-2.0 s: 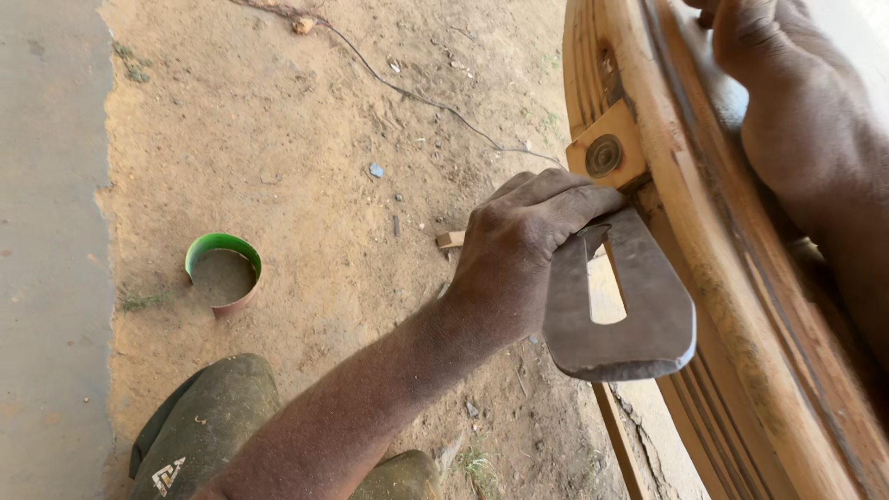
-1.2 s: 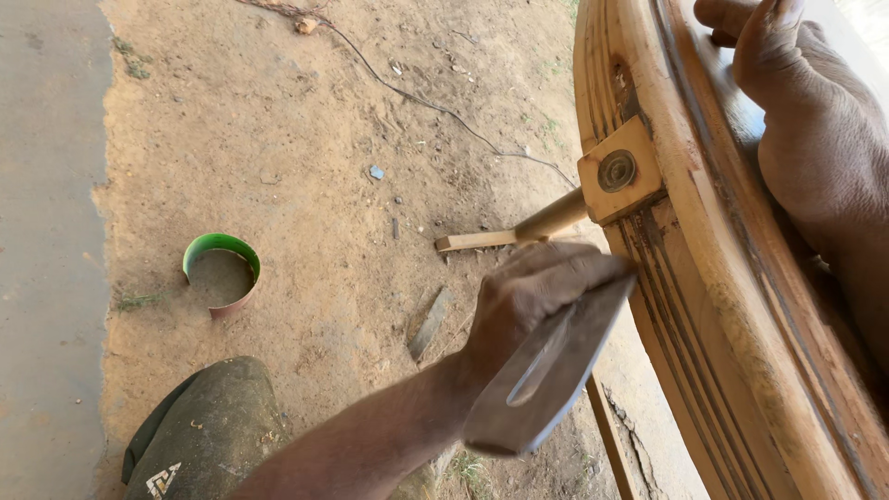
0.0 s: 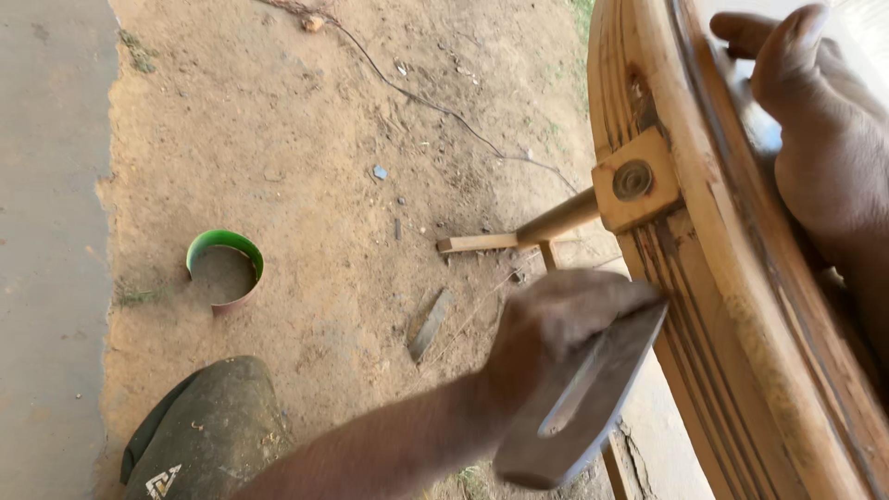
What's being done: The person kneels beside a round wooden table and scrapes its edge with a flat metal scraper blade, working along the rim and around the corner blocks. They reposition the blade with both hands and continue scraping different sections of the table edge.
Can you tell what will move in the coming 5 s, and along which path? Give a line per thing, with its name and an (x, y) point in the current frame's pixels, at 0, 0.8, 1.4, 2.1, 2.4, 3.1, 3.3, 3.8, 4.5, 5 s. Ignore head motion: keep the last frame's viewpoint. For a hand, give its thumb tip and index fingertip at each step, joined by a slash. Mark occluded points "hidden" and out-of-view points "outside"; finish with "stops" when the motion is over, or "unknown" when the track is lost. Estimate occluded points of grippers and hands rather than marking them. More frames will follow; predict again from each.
flat slotted metal scraper blade: (586, 389) (584, 275) (612, 318) (662, 336) (611, 311) (563, 293) (566, 254) (585, 301) (557, 248) (610, 282)
left hand: (643, 280)/(642, 275) (639, 245)/(638, 231) (653, 318)/(664, 271) (643, 268)/(656, 246) (654, 283)/(656, 254) (639, 258)/(640, 249) (633, 238)/(636, 231) (650, 237)/(658, 225) (651, 250)/(649, 239) (657, 237)/(660, 222)
right hand: (801, 33)/(737, 31) (807, 49)/(737, 34) (793, 16)/(722, 20) (773, 61)/(701, 41) (810, 34)/(719, 30) (806, 43)/(722, 44) (807, 49)/(737, 25) (823, 44)/(736, 28) (813, 42)/(747, 16) (802, 37)/(746, 14)

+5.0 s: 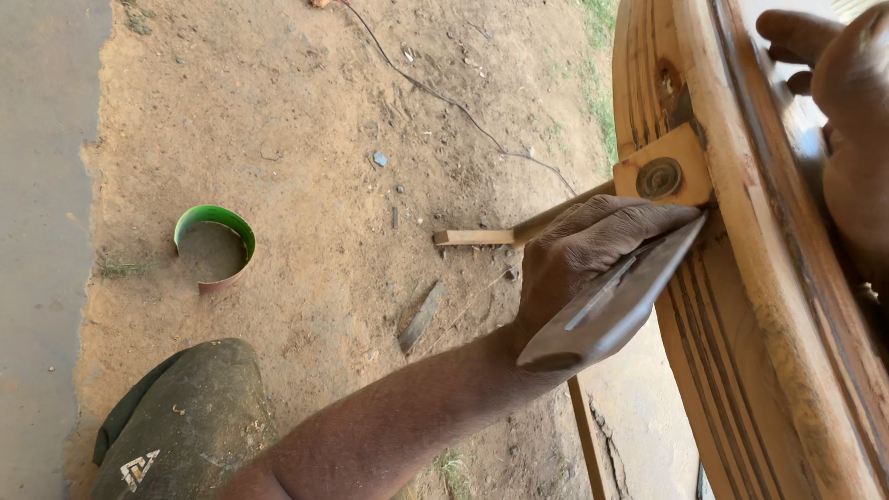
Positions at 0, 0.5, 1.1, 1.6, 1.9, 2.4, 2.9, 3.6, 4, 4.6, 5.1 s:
flat slotted metal scraper blade: (618, 294) (614, 310) (617, 463) (688, 495) (640, 371) (694, 414) outside outside outside outside outside
left hand: (669, 251)/(672, 236) (669, 254)/(676, 236) (654, 408)/(662, 395) (669, 478)/(685, 469) (685, 291)/(687, 282) (698, 401)/(701, 389) outside outside outside outside outside
right hand: (828, 57)/(765, 33) (827, 63)/(747, 43) (833, 68)/(722, 34) (815, 75)/(767, 41) (857, 23)/(757, 50) (870, 18)/(775, 33) (814, 66)/(741, 63) outside outside outside outside

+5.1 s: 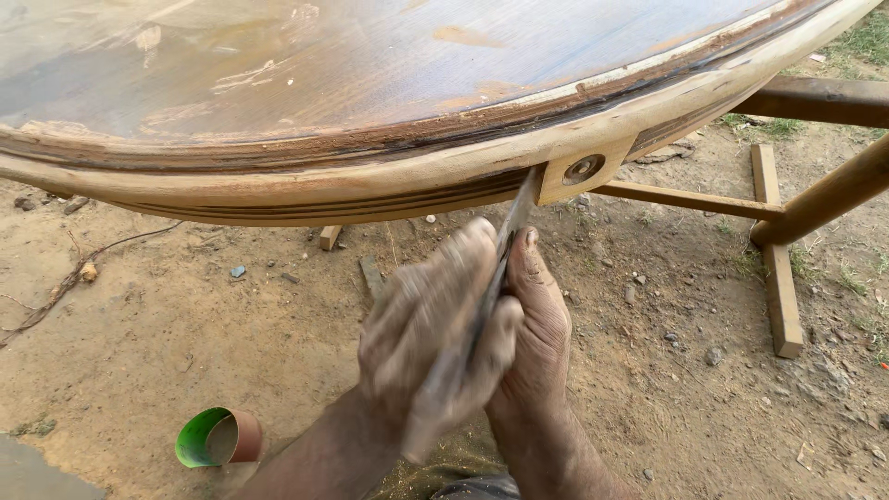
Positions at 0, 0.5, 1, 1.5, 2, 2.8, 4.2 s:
flat slotted metal scraper blade: (475, 306) (495, 314) (530, 310) (485, 303) (489, 312) (494, 309) (503, 306)
left hand: (518, 301)/(529, 279) (528, 265)/(515, 244) (546, 279)/(522, 243) (516, 272)/(500, 237) (502, 279)/(479, 251) (518, 265)/(502, 238) (511, 272)/(488, 244)
right hand: (536, 252)/(492, 249) (501, 236)/(530, 207) (528, 232)/(556, 210) (503, 228)/(539, 210) (509, 212)/(533, 187) (510, 225)/(542, 210) (505, 216)/(526, 197)

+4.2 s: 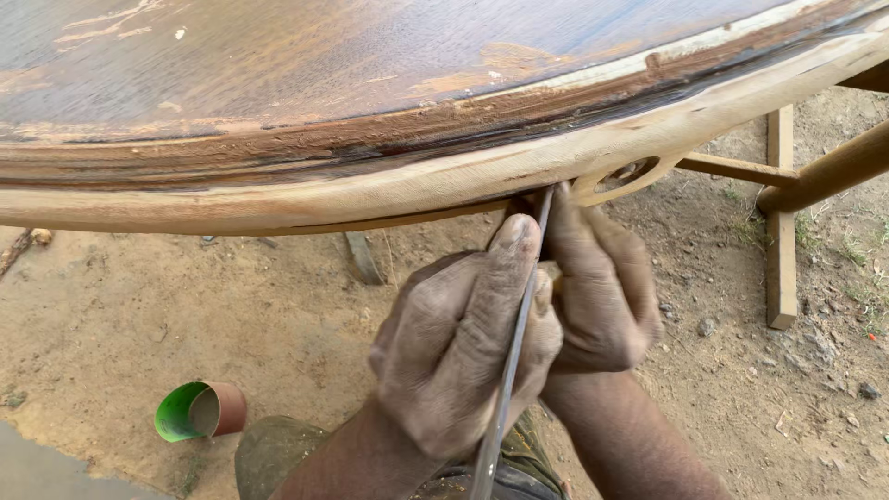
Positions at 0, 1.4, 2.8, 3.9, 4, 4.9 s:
flat slotted metal scraper blade: (515, 340) (448, 354) (338, 358) (443, 348) (428, 345) (382, 351)
left hand: (527, 298)/(500, 267) (464, 303)/(443, 264) (395, 291)/(375, 254) (503, 293)/(482, 236) (502, 283)/(479, 226) (474, 297)/(463, 246)
right hand: (518, 219)/(548, 199) (504, 198)/(523, 183) (424, 226)/(437, 206) (505, 223)/(533, 212) (518, 225)/(544, 210) (519, 222)/(542, 189)

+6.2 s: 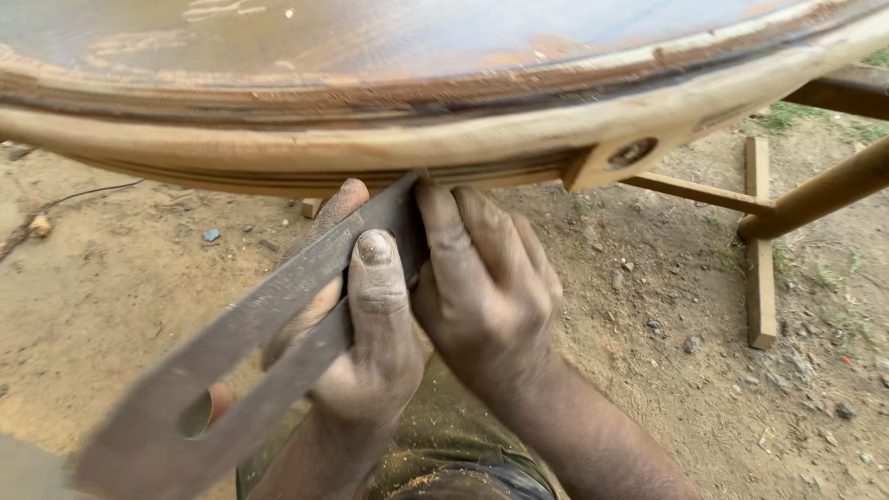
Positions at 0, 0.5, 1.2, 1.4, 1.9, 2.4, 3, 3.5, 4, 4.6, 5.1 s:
flat slotted metal scraper blade: (278, 326) (440, 312) (459, 306) (359, 321) (411, 325) (471, 315) (302, 323) (434, 313) (295, 342) (254, 317) (359, 293)
left hand: (373, 243)/(357, 198) (509, 258)/(490, 213) (529, 221)/(517, 171) (437, 263)/(439, 219) (482, 258)/(470, 201) (512, 249)/(499, 188) (416, 244)/(396, 197) (506, 272)/(499, 225) (376, 268)/(370, 226) (363, 245)/(360, 205) (425, 239)/(426, 204)
right hand: (432, 223)/(439, 191) (528, 212)/(556, 185) (546, 213)/(575, 184) (458, 229)/(490, 196) (510, 222)/(536, 195) (547, 234)/(579, 206) (450, 235)/(454, 202) (527, 207)/(555, 178) (411, 227)/(428, 185) (409, 210)/(437, 182) (466, 201)/(480, 168)

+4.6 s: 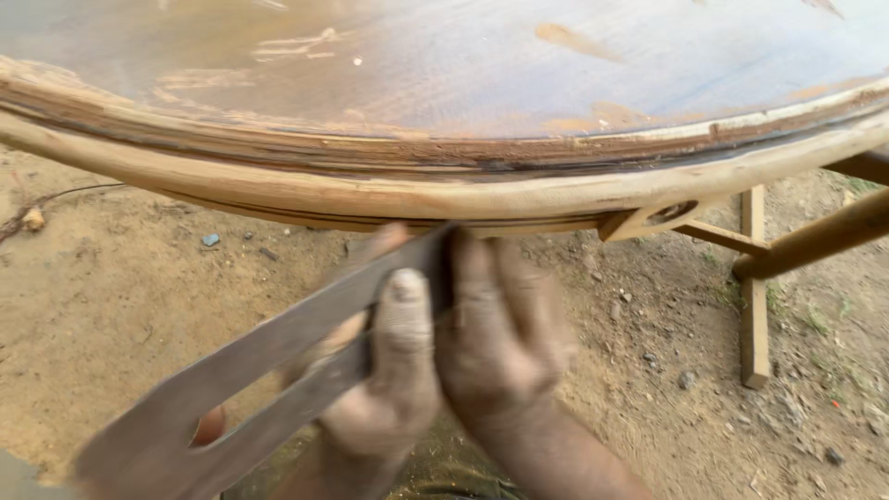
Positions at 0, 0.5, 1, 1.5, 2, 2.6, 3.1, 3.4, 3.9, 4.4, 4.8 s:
flat slotted metal scraper blade: (285, 358) (387, 334) (186, 323) (243, 322) (104, 351) (120, 194) (228, 222) (264, 228) (451, 210) (439, 212) (123, 176)
left hand: (402, 293)/(399, 250) (461, 288)/(460, 249) (293, 258)/(303, 251) (326, 333)/(326, 302) (205, 250)/(220, 223) (88, 106)/(98, 101) (179, 148)/(159, 132) (215, 150)/(182, 126) (346, 152)/(334, 137) (411, 147)/(405, 146) (182, 119)/(181, 119)
right hand: (439, 252)/(471, 227) (496, 246)/(514, 216) (368, 231)/(374, 206) (350, 307)/(352, 289) (383, 205)/(395, 205) outside outside outside outside outside outside

